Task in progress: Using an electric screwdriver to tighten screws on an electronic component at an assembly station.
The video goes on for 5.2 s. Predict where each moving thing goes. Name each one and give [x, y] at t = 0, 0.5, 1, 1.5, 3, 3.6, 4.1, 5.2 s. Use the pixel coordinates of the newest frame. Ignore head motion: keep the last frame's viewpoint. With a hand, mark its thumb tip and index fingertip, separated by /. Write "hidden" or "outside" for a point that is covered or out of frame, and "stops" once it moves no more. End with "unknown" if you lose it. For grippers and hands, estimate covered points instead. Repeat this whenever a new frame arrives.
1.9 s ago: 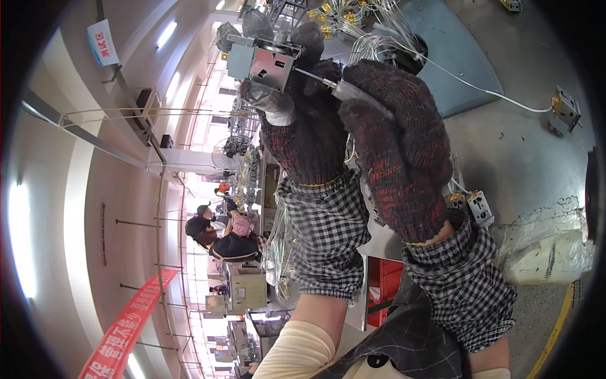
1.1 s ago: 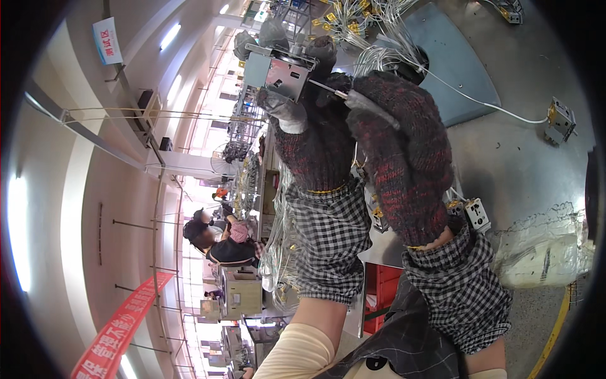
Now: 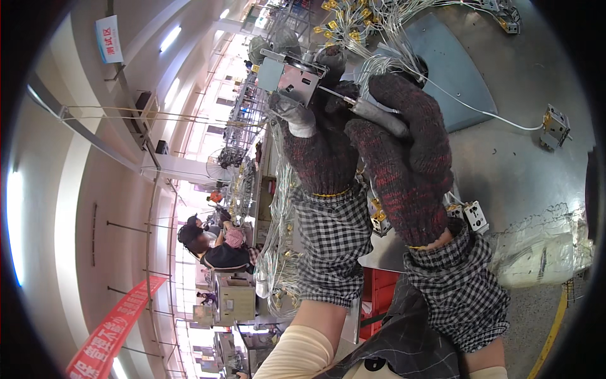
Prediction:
metal thermostat with white lead: [293, 79] [295, 79] [300, 79] [305, 76] [325, 165] [375, 212] [403, 198] [412, 212]
left hand: [265, 107]/[305, 63] [261, 114]/[305, 64] [275, 112]/[315, 66] [283, 105]/[317, 63] [313, 185]/[317, 160] [371, 226]/[371, 184] [405, 214]/[399, 174] [419, 231]/[409, 193]
right hand: [363, 131]/[372, 95] [366, 133]/[372, 98] [367, 132]/[374, 96] [376, 132]/[381, 98] unknown

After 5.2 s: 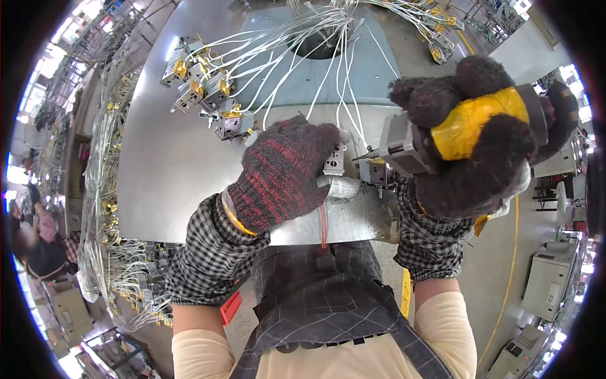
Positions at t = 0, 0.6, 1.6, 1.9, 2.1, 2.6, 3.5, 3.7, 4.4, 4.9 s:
electric screwdriver wrapped in yellow tape: [464, 128] [426, 137] [438, 113] [419, 120] [436, 125] [421, 126] [431, 99] [468, 105] [441, 120] [429, 122]
metal thermostat with white lead: hidden [285, 166] [323, 155] [325, 157] [333, 156] [329, 162] hidden hidden hidden hidden
metal thermostat with white lead: hidden hidden hidden hidden hidden hidden [309, 171] [349, 159] [326, 152] [330, 154]
left hand: [341, 180]/[336, 139] [292, 192]/[300, 133] [340, 182]/[323, 132] [345, 186]/[325, 134] [342, 182]/[327, 133] [290, 160]/[288, 150] [327, 187]/[318, 142] [353, 184]/[342, 131] [333, 179]/[318, 135] [342, 180]/[326, 131]
right hand: [518, 132]/[542, 84] [381, 161]/[405, 99] [490, 95]/[505, 57] [443, 108]/[490, 54] [470, 118]/[506, 62] [424, 111]/[493, 63] [469, 88]/[458, 63] [497, 92]/[486, 62] [469, 110]/[523, 72] [440, 113]/[515, 69]

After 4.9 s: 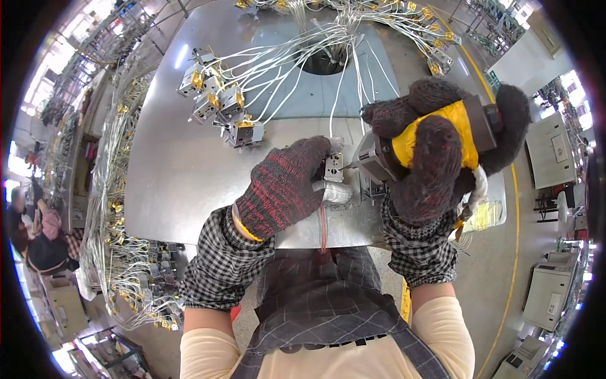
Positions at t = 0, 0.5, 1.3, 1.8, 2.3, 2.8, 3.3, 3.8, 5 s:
electric screwdriver wrapped in yellow tape: [426, 140] [421, 140] [419, 131] [431, 133] [415, 139] [470, 132] [430, 132] [429, 141] [418, 132]
metal thermostat with white lead: [246, 134] [255, 139] [293, 173] [335, 167] [370, 197] stops
metal thermostat with white lead: hidden hidden [258, 128] [258, 128] [266, 148] [353, 158] [335, 166] [339, 170] [334, 175]
left hand: [345, 193]/[331, 146] [246, 135]/[246, 104] [304, 191]/[301, 149] [345, 193]/[326, 151] [254, 138]/[279, 111] [355, 185]/[343, 137] [347, 193]/[332, 146] [326, 183]/[329, 151] [249, 146]/[236, 102]
right hand: [434, 133]/[510, 88] [388, 126]/[481, 75] [442, 105]/[492, 65] [467, 115]/[509, 77] [466, 115]/[453, 68] [483, 112]/[533, 84] [452, 108]/[511, 78] [463, 138]/[508, 86] [439, 117]/[478, 61]

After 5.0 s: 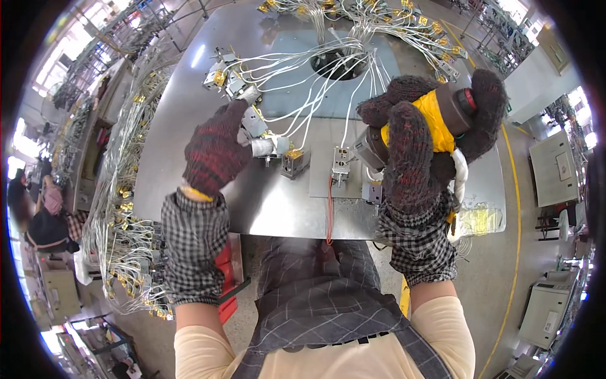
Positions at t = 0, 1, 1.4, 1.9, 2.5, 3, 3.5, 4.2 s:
electric screwdriver wrapped in yellow tape: [417, 126] [435, 130] [432, 134] [418, 128] [411, 125] [416, 131] [412, 134] [442, 128]
metal thermostat with white lead: [294, 164] [338, 158] [341, 166] stops
metal thermostat with white lead: [276, 145] hidden hidden hidden [310, 160] [313, 167] [304, 152] [329, 161]
metal thermostat with white lead: [253, 122] [268, 127] stops
left hand: [264, 139]/[255, 98] [353, 186]/[340, 139] [349, 190]/[339, 149] [313, 181]/[314, 135] [309, 180]/[307, 147] [312, 186]/[311, 144] [305, 182]/[304, 139] [337, 177]/[333, 144]
right hand: [434, 111]/[470, 66] [484, 133]/[512, 89] [494, 142]/[512, 95] [416, 118]/[463, 70] [446, 124]/[455, 67] [417, 117]/[473, 75] [391, 122]/[447, 75] [481, 122]/[513, 86]

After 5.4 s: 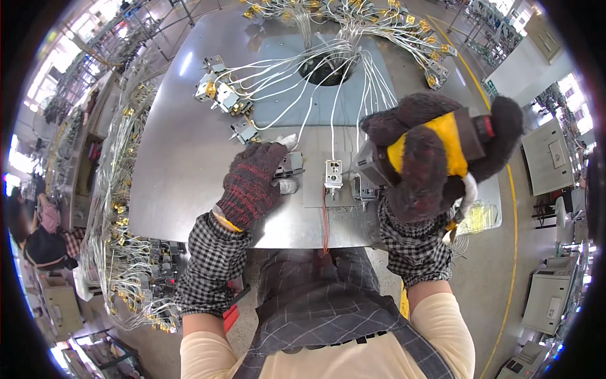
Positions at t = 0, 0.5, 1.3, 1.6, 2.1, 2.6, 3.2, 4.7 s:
electric screwdriver wrapped in yellow tape: [426, 147] [414, 151] [432, 133] [426, 133] [424, 142] [414, 138] [454, 134] [414, 137]
metal thermostat with white lead: [289, 164] [277, 142] [327, 169] [337, 170] [337, 172] [337, 172] [337, 172] hidden
metal thermostat with white lead: [243, 130] [243, 130] [243, 130] [243, 130] [243, 130] [243, 130] [243, 130] [280, 157]
metal thermostat with white lead: hidden hidden hidden hidden hidden [243, 147] [338, 172] [332, 173]
left hand: [293, 187]/[287, 143] [279, 166]/[270, 118] [338, 191]/[328, 147] [344, 195]/[331, 151] [264, 121]/[241, 88] [248, 149]/[242, 115] [342, 198]/[337, 148] [252, 145]/[284, 133]
right hand: [427, 128]/[491, 90] [439, 140]/[463, 89] [455, 123]/[498, 80] [504, 142]/[455, 79] [469, 135]/[455, 87] [410, 125]/[472, 78] [482, 125]/[522, 98] [406, 123]/[465, 79]

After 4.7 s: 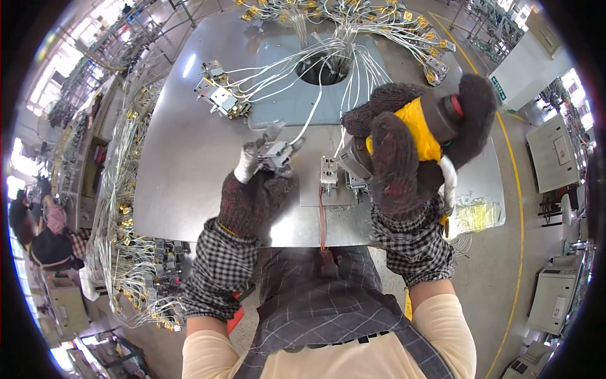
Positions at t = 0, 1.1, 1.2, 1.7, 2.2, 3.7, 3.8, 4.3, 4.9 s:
electric screwdriver wrapped in yellow tape: [405, 133] [412, 132] [404, 129] [401, 134] [404, 131] [423, 130] [419, 129] [402, 132] [401, 131]
metal thermostat with white lead: [276, 156] [334, 175] [333, 174] [361, 187] stops
metal thermostat with white lead: hidden hidden hidden hidden [307, 165] [325, 168] stops
metal thermostat with white lead: hidden hidden hidden hidden hidden [247, 165] [247, 165] [247, 165] [293, 176]
bunch of metal thermostats with white leads: [220, 91] [220, 91] [220, 91] [218, 83] hidden [236, 134] stops
left hand: [248, 145]/[281, 132] [332, 191]/[330, 160] [334, 190]/[331, 159] [300, 92]/[288, 61] [293, 187]/[297, 142] [332, 190]/[323, 146] [334, 191]/[324, 147] [338, 190]/[330, 150] [296, 189]/[286, 163]
right hand: [394, 118]/[457, 70] [439, 121]/[466, 72] [414, 118]/[457, 67] [351, 129]/[402, 83] [361, 127]/[433, 68] [446, 117]/[474, 81] [452, 118]/[485, 76] [403, 128]/[475, 80] [407, 134]/[460, 75]

